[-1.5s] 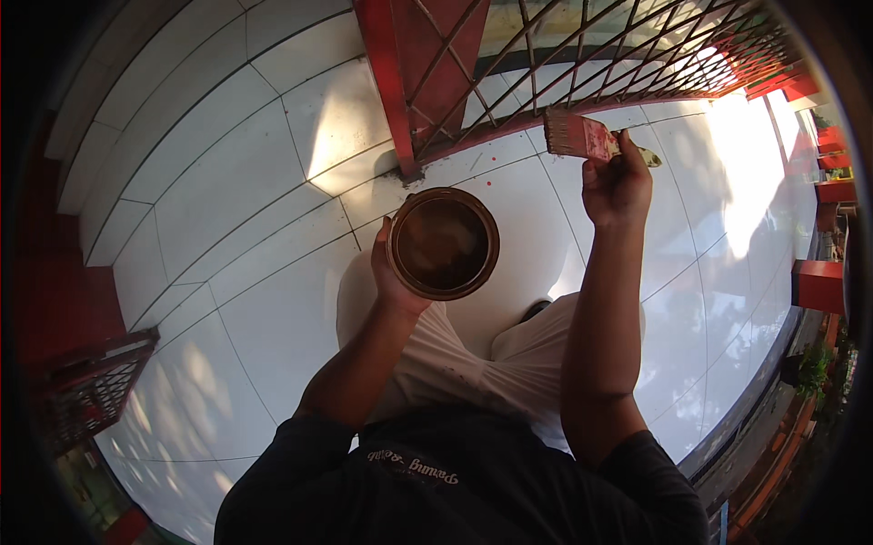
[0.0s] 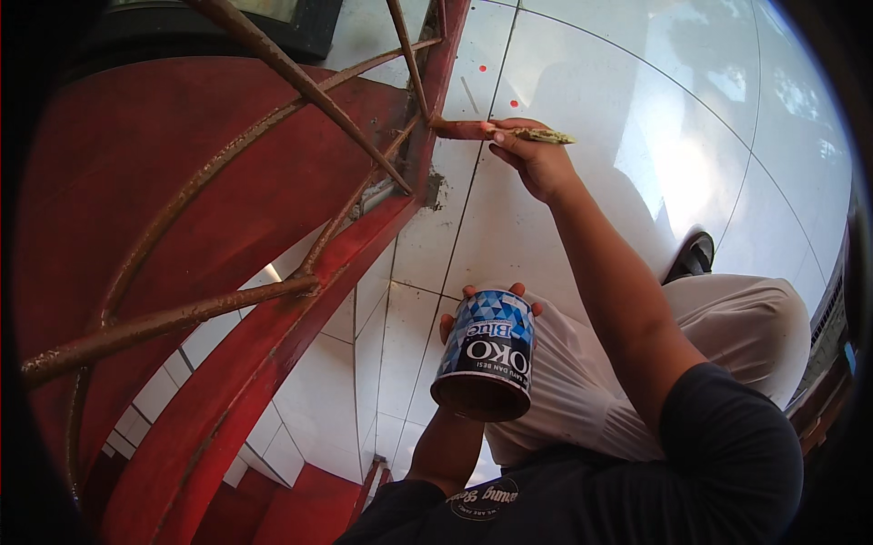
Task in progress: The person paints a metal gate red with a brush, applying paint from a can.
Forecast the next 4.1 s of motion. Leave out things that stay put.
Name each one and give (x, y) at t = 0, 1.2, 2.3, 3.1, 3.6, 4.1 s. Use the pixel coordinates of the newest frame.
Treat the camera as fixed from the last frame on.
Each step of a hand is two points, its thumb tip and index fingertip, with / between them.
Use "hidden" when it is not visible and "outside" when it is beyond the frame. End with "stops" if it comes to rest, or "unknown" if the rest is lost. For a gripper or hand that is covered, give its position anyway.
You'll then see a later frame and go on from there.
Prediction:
blue-labeled paint can: (486, 354) (485, 336) stops
flat paintbrush with worn yellow handle: (498, 132) (516, 65) (491, 149) (479, 174) (491, 128) (496, 139)
left hand: (442, 313)/(468, 286) (450, 290)/(481, 267) stops
right hand: (495, 134)/(494, 124) (516, 71)/(517, 63) (493, 153)/(492, 145) (481, 169)/(479, 160) (488, 131)/(488, 124) (498, 132)/(497, 124)

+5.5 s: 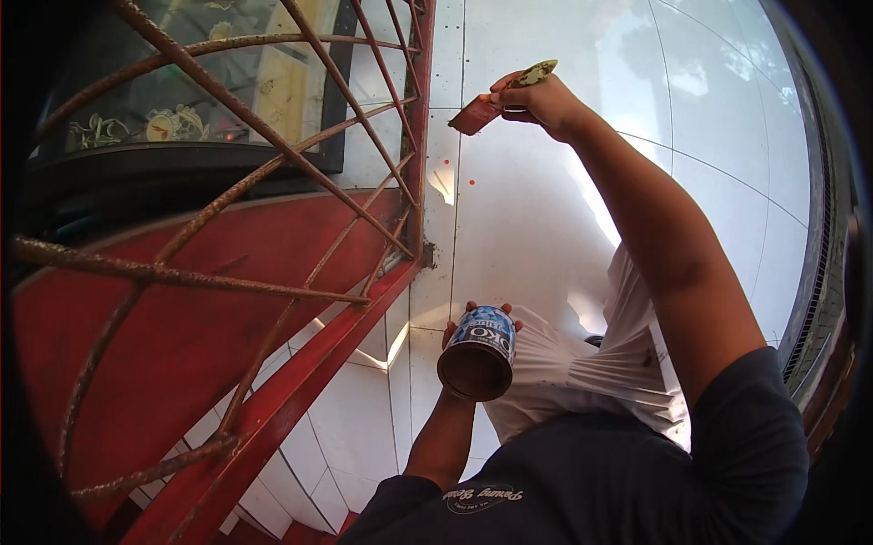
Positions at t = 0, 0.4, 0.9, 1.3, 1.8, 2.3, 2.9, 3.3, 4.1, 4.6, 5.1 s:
blue-labeled paint can: (479, 353) (495, 374) (549, 382) (560, 411) (553, 419) (524, 430) (519, 441) (503, 461) (467, 463) (417, 429) (351, 383)
flat paintbrush with worn yellow handle: (499, 98) (644, 70) (729, 510) outside outside outside outside outside (470, 397) (373, 406) (323, 336)
left hand: (450, 319)/(474, 300) (447, 343)/(467, 309) (475, 385)/(506, 337) (478, 397)/(499, 360) (475, 401)/(482, 376) (457, 411)/(456, 387) (452, 420)/(451, 397) (442, 437)/(439, 409) (426, 450)/(425, 408) (407, 444)/(389, 409) (352, 393)/(346, 378)
right hand: (497, 98)/(496, 94) (662, 42)/(633, 33) (732, 520)/(748, 524) outside outside outside outside outside (448, 377)/(410, 407) (354, 390)/(343, 407) (318, 321)/(319, 335)

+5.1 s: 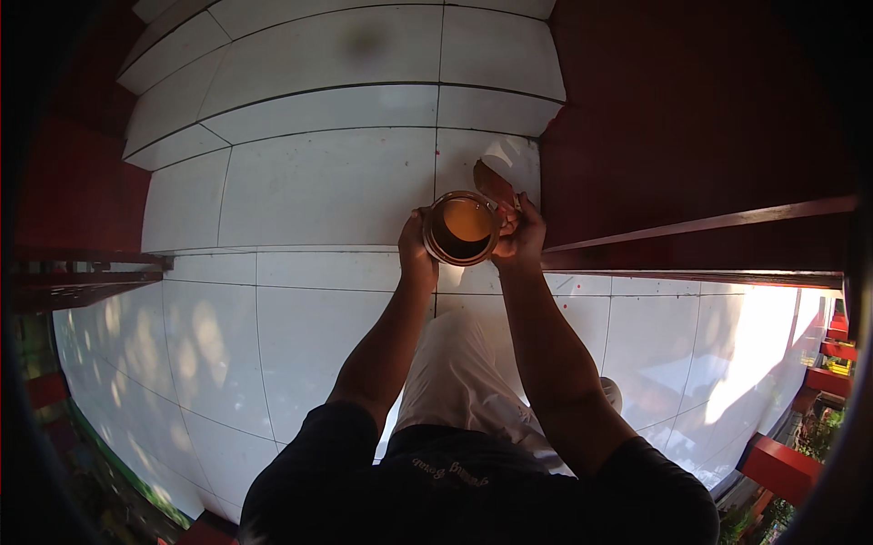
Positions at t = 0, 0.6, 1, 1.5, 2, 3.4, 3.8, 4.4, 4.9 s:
blue-labeled paint can: (461, 229) (457, 206) (458, 199) stops
flat paintbrush with worn yellow handle: (505, 198) (495, 181) (514, 171) (551, 324) (576, 287) (540, 286) (561, 278) stops
left hand: (414, 213)/(432, 207) (428, 198)/(432, 196) (426, 196)/(426, 185) (411, 199)/(389, 176) (406, 196)/(388, 172) (400, 197)/(387, 177) stops
right hand: (523, 198)/(508, 195) (509, 176)/(495, 172) (528, 171)/(523, 169) (571, 317)/(563, 310) (578, 281)/(573, 283) (541, 287)/(542, 281) (562, 275)/(562, 276) stops

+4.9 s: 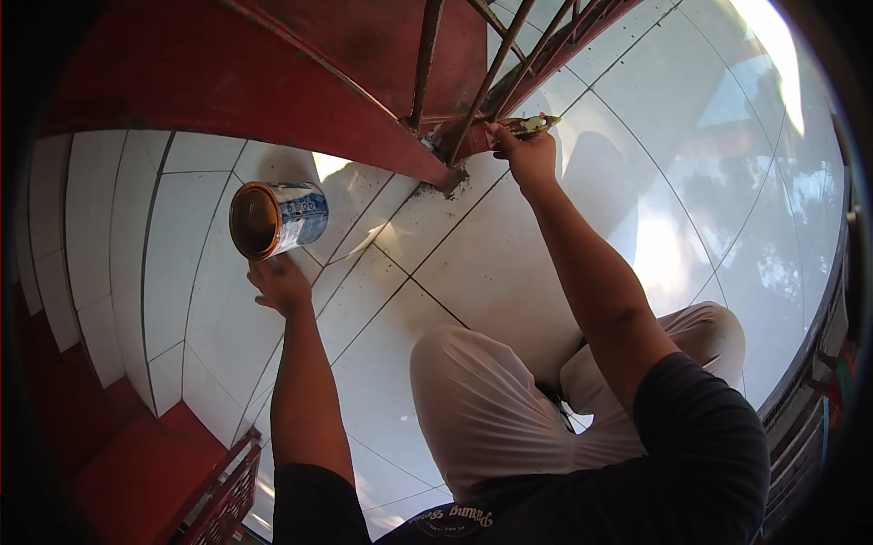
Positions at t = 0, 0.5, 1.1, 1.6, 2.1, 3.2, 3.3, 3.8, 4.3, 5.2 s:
flat paintbrush with worn yellow handle: (502, 132) (540, 129) (517, 143) (556, 135) (548, 138) (563, 138) (588, 154) (369, 288) (210, 207) (243, 187)
right hand: (497, 125)/(500, 128) (527, 123)/(530, 127) (501, 140)/(506, 143) (548, 126)/(548, 131) (543, 135)/(545, 136) (559, 135)/(559, 137) (589, 146)/(584, 149) (366, 282)/(372, 253) (206, 218)/(209, 202) (233, 197)/(240, 178)

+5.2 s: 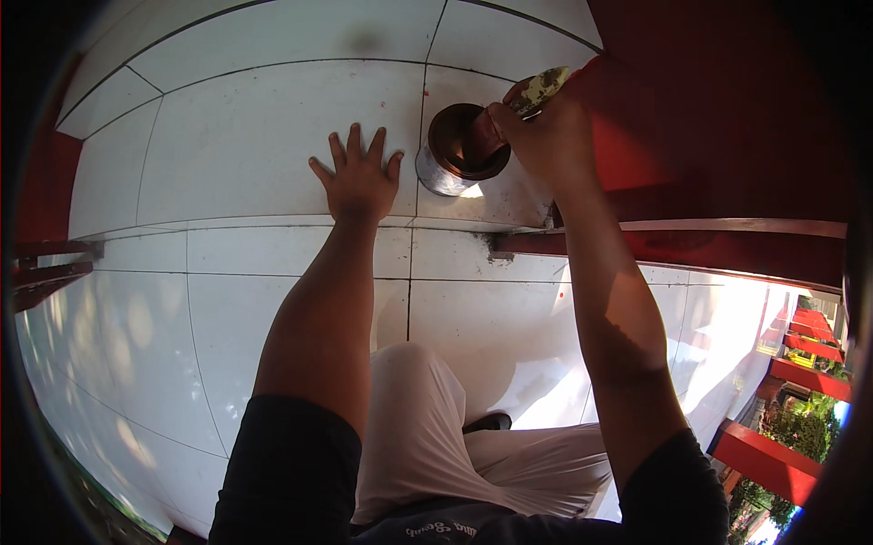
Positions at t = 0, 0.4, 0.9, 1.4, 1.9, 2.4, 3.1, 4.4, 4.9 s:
flat paintbrush with worn yellow handle: (507, 117) (550, 118) (545, 198) (527, 256) (587, 308) (607, 264) (612, 279) (611, 303) (635, 291)
left hand: (395, 156)/(376, 130) (395, 155)/(377, 128) (395, 154)/(378, 129) (389, 153)/(372, 127) (373, 148)/(358, 125) (355, 150)/(345, 126) (347, 152)/(334, 126) (349, 144)/(330, 129) (357, 152)/(331, 136)
right hand: (497, 110)/(509, 108) (541, 109)/(547, 116) (564, 198)/(560, 199) (551, 267)/(536, 259) (597, 316)/(590, 310) (609, 258)/(605, 259) (616, 273)/(609, 276) (618, 300)/(613, 300) (638, 284)/(631, 286)

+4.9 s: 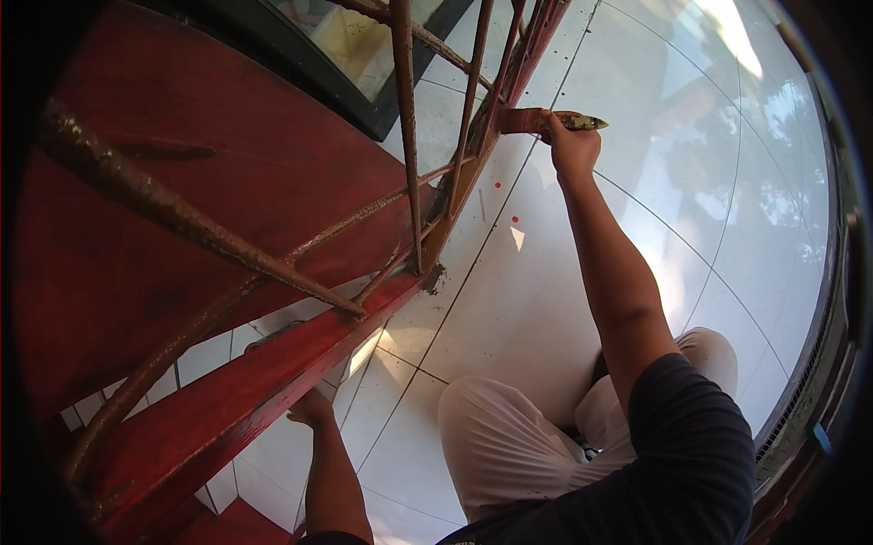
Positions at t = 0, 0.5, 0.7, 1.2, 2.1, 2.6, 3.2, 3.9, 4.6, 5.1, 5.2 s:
flat paintbrush with worn yellow handle: (548, 121) (521, 133) (549, 110) (528, 119) (547, 116) (556, 165) (491, 182) (521, 193) (509, 188) (524, 216) (509, 238)
right hand: (539, 115)/(541, 121) (517, 123)/(524, 127) (538, 107)/(544, 112) (528, 113)/(531, 120) (540, 109)/(543, 116) (552, 153)/(554, 160) (482, 176)/(493, 180) (514, 180)/(518, 189) (494, 181)/(504, 190) (513, 207)/(519, 218) (502, 229)/(508, 235)

